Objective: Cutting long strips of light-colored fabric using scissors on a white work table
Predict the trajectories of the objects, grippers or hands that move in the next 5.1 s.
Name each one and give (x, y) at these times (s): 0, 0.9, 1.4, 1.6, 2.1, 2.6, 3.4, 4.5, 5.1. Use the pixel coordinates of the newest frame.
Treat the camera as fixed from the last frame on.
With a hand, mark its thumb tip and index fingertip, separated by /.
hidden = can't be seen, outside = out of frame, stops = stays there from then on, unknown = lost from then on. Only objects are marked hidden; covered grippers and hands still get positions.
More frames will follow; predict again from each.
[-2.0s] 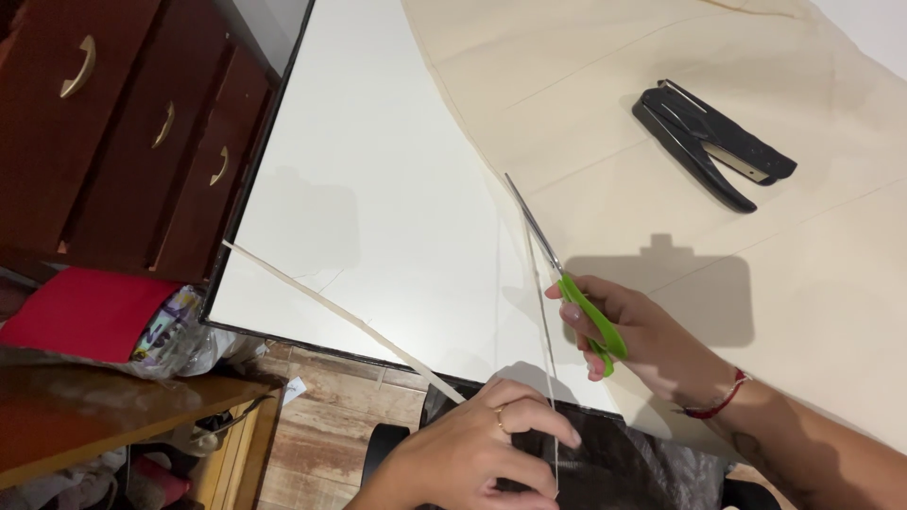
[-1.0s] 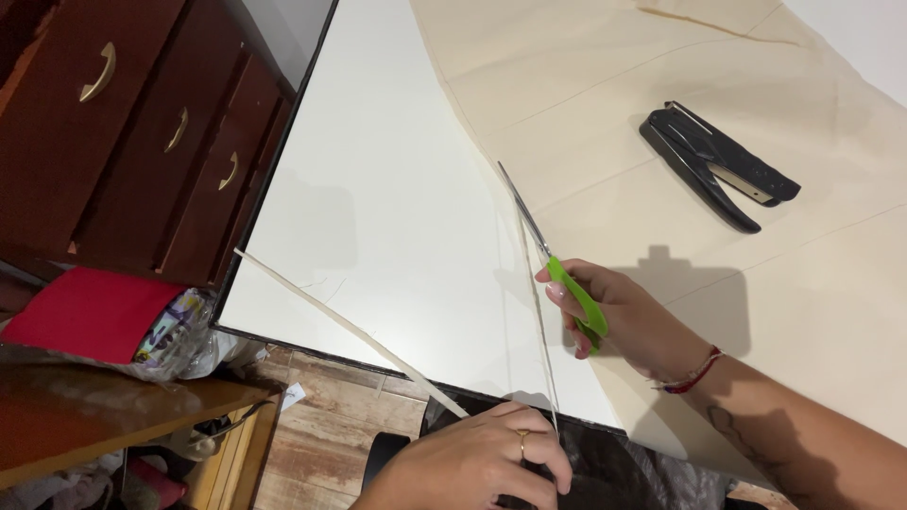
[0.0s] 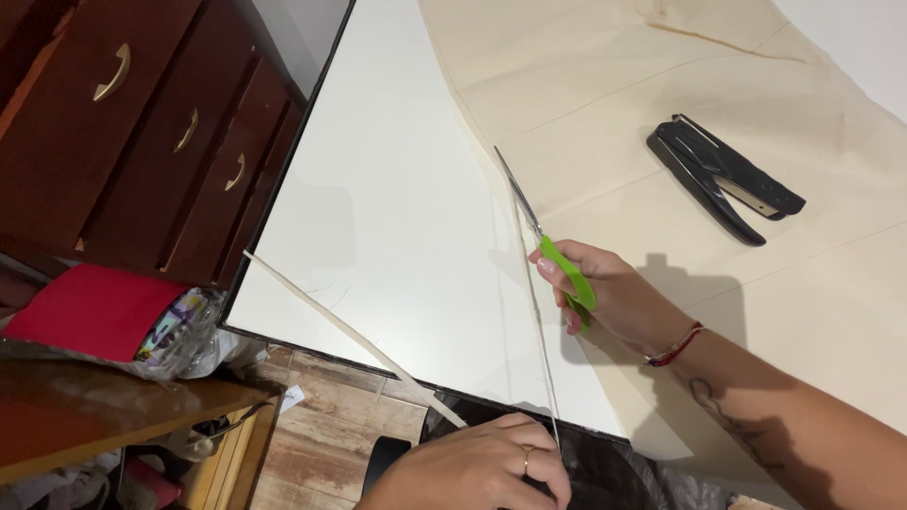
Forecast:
green-handled scissors: (546, 245) (527, 207) (535, 209) (618, 254) (709, 160) (791, 218) (719, 163) (613, 296) (607, 276)
black stapler: (723, 173) (723, 173) (723, 173) (723, 173) (696, 165) (769, 233) (674, 176) (707, 173) (707, 173)
large cream fabric sheet: (701, 220) (701, 220) (701, 220) (701, 220) (724, 251) (740, 267) (766, 273) (807, 218) (807, 218)
long thin cream fabric strip: (432, 401) (431, 403) (410, 389) (377, 266) (389, 132) (389, 132) (423, 204) (455, 220) (454, 221)
left hand: outside outside (511, 487)/(515, 481) (318, 273)/(318, 277) (506, 263)/(510, 201) (623, 420)/(639, 362) (549, 240)/(534, 232) (583, 252)/(580, 288) (585, 257)/(575, 293)
right hand: (542, 263)/(525, 263) (518, 218)/(511, 235) (540, 224)/(518, 239) (633, 278)/(599, 257) (685, 204)/(716, 157) (770, 270)/(795, 204) (685, 216)/(709, 158) (630, 320)/(581, 310) (625, 290)/(570, 292)

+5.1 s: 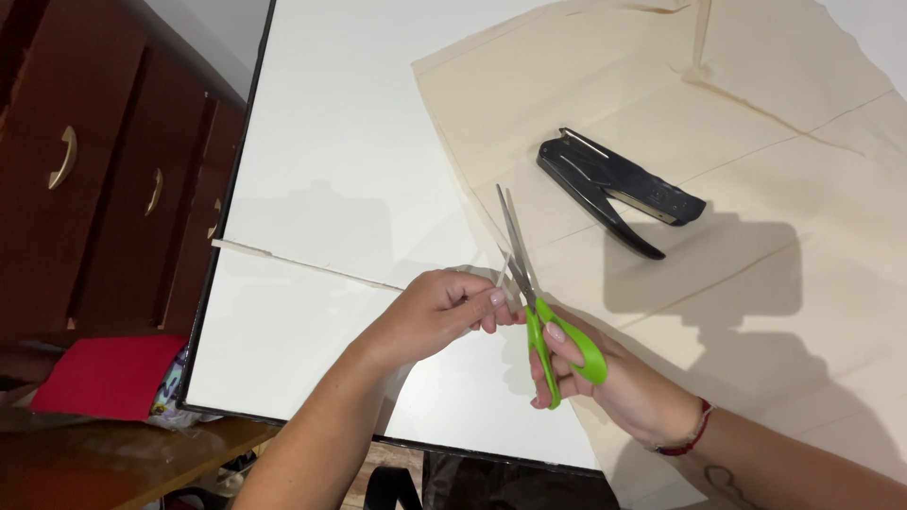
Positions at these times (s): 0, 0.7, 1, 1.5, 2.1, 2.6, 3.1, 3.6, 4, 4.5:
green-handled scissors: (536, 305) (538, 306) (538, 310) (526, 271) (529, 278) (515, 238) (516, 251) (516, 242) (516, 236) (500, 204)
long thin cream fabric strip: (361, 279) (359, 280) (358, 282) (354, 281) (353, 282) (355, 287) (356, 288) (337, 227) (348, 223) (348, 225)
left hand: (504, 292)/(504, 328) (503, 295)/(506, 330) (504, 301)/(501, 338) (508, 303)/(508, 339) (507, 309)/(504, 345) (500, 315)/(503, 341) (501, 327)/(509, 350) (453, 181)/(451, 194) (473, 172)/(475, 185) (471, 185)/(477, 197)
right hand: (546, 323)/(507, 321) (541, 335)/(518, 326) (538, 341)/(519, 326) (529, 289)/(510, 300) (527, 302)/(511, 304) (512, 250)/(507, 279) (511, 270)/(508, 285) (513, 267)/(508, 275) (511, 257)/(509, 268) (497, 214)/(491, 237)

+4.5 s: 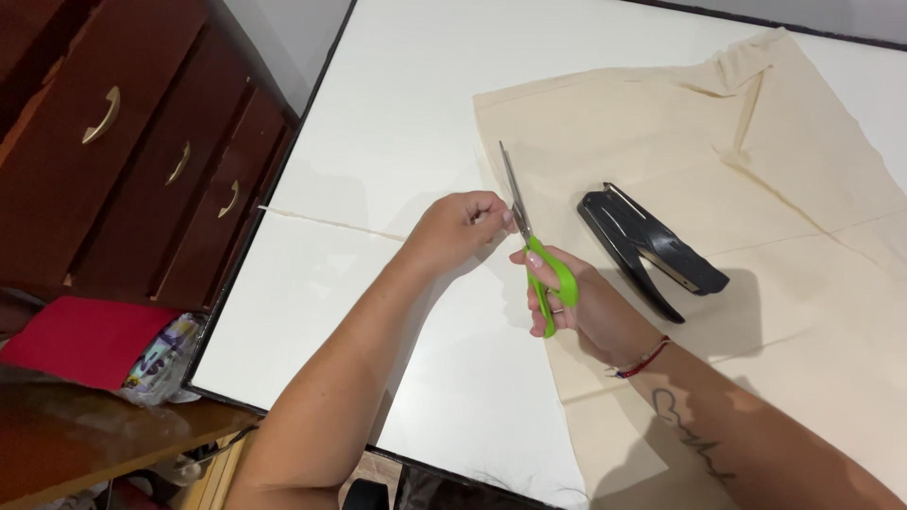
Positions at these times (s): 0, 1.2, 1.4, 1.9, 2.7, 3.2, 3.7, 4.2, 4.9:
green-handled scissors: (531, 241) (521, 212) (520, 211) (520, 213) (512, 180) (512, 185) (501, 151) (497, 155) (492, 136)
left hand: (505, 217)/(508, 230) (498, 223)/(498, 233) (496, 224)/(493, 236) (495, 227)/(493, 242) (497, 226)/(488, 244) (498, 230)/(490, 247) (497, 234)/(491, 246) (499, 233)/(494, 247) (498, 246)/(493, 257)
right hand: (529, 250)/(516, 270) (517, 220)/(509, 245) (518, 214)/(509, 242) (514, 227)/(510, 248) (505, 185)/(505, 217) (502, 196)/(503, 219) (497, 152)/(490, 180) (488, 159)/(490, 192) (484, 137)/(482, 162)

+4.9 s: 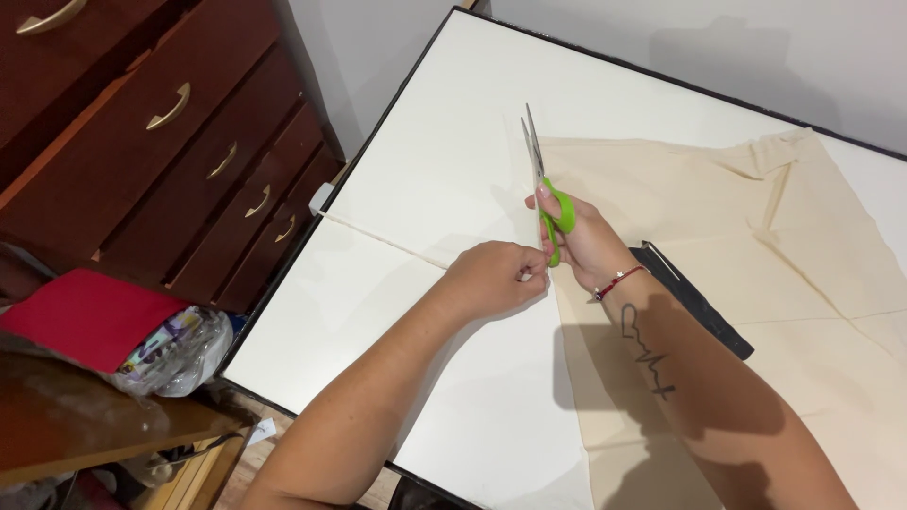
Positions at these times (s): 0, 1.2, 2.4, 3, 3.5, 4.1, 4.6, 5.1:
green-handled scissors: (544, 184) (720, 296) outside (699, 443) outside outside outside hidden
black stapler: (694, 303) (666, 306) outside (672, 429) (698, 463) stops
large cream fabric sheet: (751, 319) (751, 319) (600, 346) (568, 347) (628, 406) (655, 439) (653, 450) (574, 374)
left hand: (538, 286)/(531, 295) (258, 458)/(242, 417) (583, 213)/(586, 178) (541, 176)/(527, 143) (539, 182)/(530, 145) (508, 203)/(514, 173) (499, 320)/(503, 262) (631, 448)/(620, 359)
right hand: (539, 184)/(529, 206) (683, 329)/(725, 280) outside (673, 505)/(720, 430) outside outside outside outside

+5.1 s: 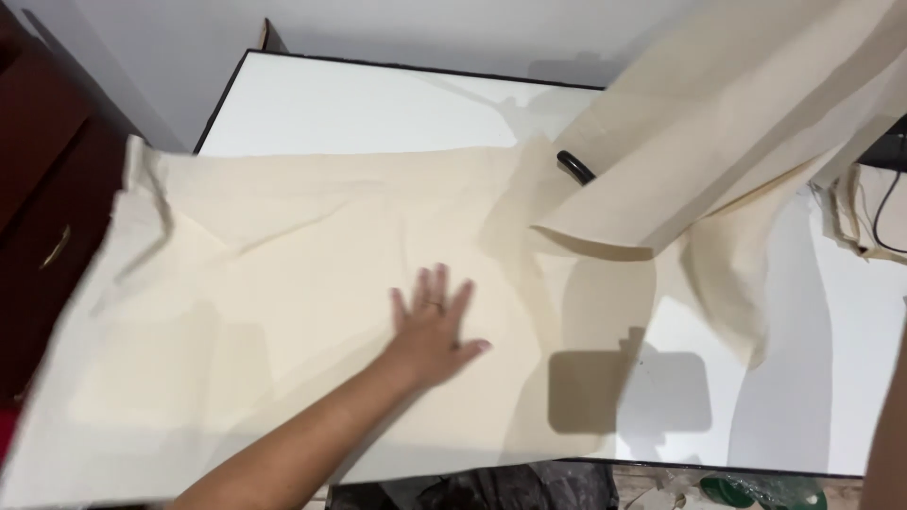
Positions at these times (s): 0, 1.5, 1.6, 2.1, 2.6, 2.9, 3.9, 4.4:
green-handled scissors: hidden (785, 50) (768, 59) (452, 243) (414, 239) (470, 235) (433, 358) outside
black stapler: (575, 167) (722, 61) (699, 83) (422, 260) (386, 253) (438, 248) (339, 310) (339, 310)
large cream fabric sheet: (425, 297) (479, 293) (483, 289) (518, 296) (480, 307) (507, 307) (451, 316) (439, 372)
left hand: (491, 346)/(472, 286) (612, 304)/(604, 262) (640, 279)/(639, 241) (393, 306)/(406, 276) (249, 299)/(230, 264) (292, 298)/(271, 263) (356, 482)/(366, 483) outside
right hand: (790, 14)/(798, 11) (717, 75)/(766, 64) (705, 95)/(743, 76) (450, 296)/(460, 231) (412, 288)/(427, 227) (464, 282)/(477, 224) (412, 407)/(425, 338) outside

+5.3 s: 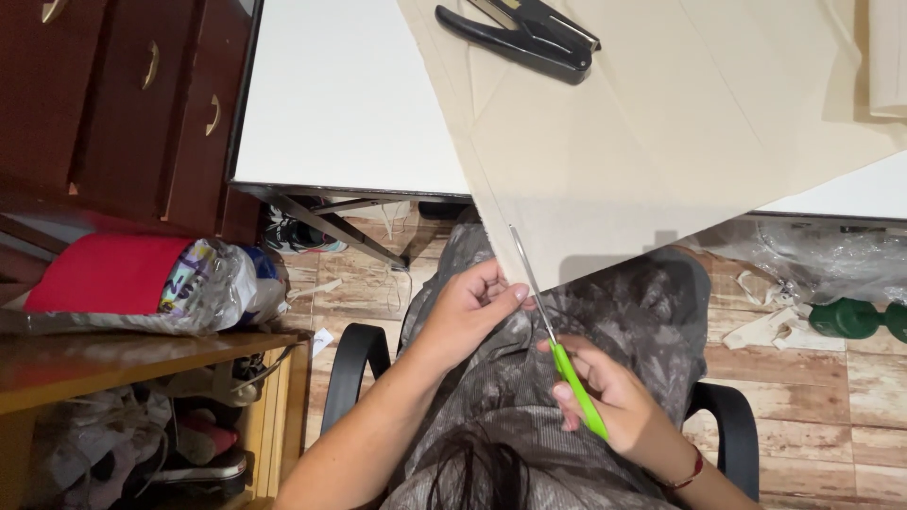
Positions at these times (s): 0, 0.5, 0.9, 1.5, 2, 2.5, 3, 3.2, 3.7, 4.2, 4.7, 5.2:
green-handled scissors: (557, 346) (551, 330) (544, 316) (549, 318) (540, 292) (538, 290) (524, 252) (521, 244) (519, 236) (517, 210) stops
large cream fabric sheet: (645, 120) (643, 116) (646, 110) (649, 106) (645, 100) (643, 93) (638, 79) (641, 73) (641, 66) (643, 54) (643, 50) (652, 41)
left hand: (525, 291)/(533, 286) (529, 298)/(528, 305) (530, 302)/(523, 310) (515, 277)/(513, 293) (508, 252)/(504, 267) (508, 254)/(499, 273) (509, 258)/(499, 277) (510, 259)/(495, 277) (508, 266)/(499, 282) (513, 268)/(501, 284) (498, 265)/(505, 267) (479, 138)/(470, 168)
right hand: (552, 387)/(538, 347) (548, 367)/(531, 334) (543, 358)/(528, 326) (546, 358)/(532, 329) (533, 333)/(518, 307) (530, 329)/(518, 303) (516, 287)/(504, 289) (517, 283)/(502, 282) (509, 274)/(501, 286) (511, 242)/(510, 270) (511, 248)/(503, 277) (514, 244)/(523, 283)

